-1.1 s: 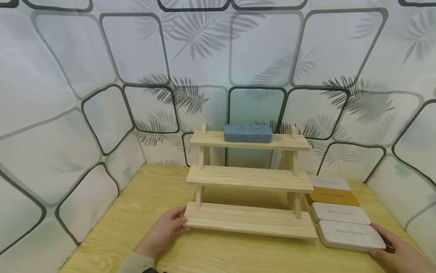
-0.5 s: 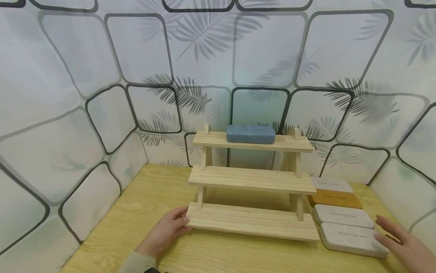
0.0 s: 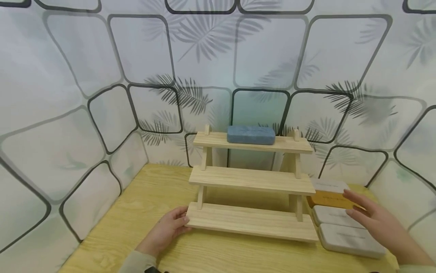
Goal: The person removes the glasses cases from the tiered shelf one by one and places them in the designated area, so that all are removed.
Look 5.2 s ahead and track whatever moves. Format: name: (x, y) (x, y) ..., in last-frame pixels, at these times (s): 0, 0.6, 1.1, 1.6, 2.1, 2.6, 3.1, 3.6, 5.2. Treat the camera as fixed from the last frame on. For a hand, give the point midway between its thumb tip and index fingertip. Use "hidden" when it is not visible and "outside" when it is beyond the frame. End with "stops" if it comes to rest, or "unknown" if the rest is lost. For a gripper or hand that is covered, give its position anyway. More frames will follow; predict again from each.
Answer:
blue glasses case: (251, 135) (251, 135) (251, 135) (251, 135) (251, 135) (251, 135) (251, 135) (250, 134) (346, 215)
right hand: (342, 198) (302, 168) (285, 152) (277, 142) (271, 134) (269, 131) (266, 131) (263, 133) (359, 214)

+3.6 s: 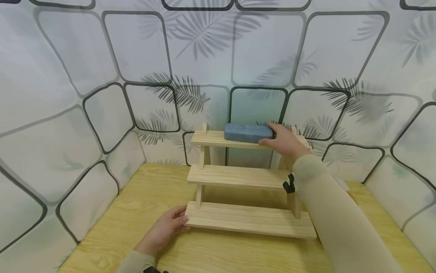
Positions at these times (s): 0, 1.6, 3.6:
blue glasses case: (249, 133) (344, 212) (364, 260)
right hand: (262, 131) (357, 211) unknown

